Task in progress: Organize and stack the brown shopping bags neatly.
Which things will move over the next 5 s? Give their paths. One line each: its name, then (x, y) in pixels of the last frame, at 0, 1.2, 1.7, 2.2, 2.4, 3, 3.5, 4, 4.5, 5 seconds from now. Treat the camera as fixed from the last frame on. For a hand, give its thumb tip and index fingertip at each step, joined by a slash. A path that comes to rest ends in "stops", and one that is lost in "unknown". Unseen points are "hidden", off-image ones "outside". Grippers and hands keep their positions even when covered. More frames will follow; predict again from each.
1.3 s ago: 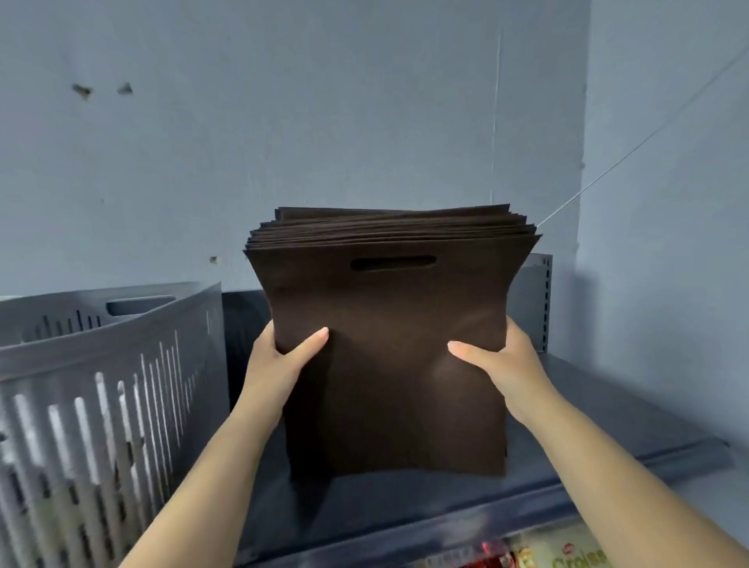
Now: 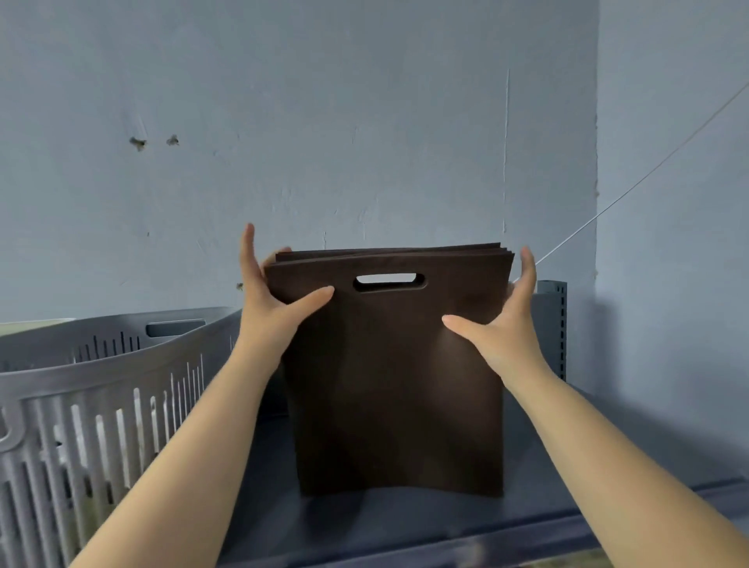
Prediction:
stack of brown shopping bags: (394, 372) (400, 373) (398, 373) (394, 362) (393, 359) (406, 348) (615, 558) hidden hidden hidden
left hand: (332, 289)/(263, 222) (334, 270)/(304, 251) (330, 276)/(298, 256) (346, 327)/(322, 312) (341, 345)/(331, 333) (352, 357)/(342, 340) (527, 518)/(521, 473) outside unknown
right hand: (441, 317)/(510, 244) (447, 286)/(479, 238) (448, 300)/(488, 252) (440, 358)/(450, 338) (439, 369)/(449, 349) (455, 375)/(469, 347) outside unknown

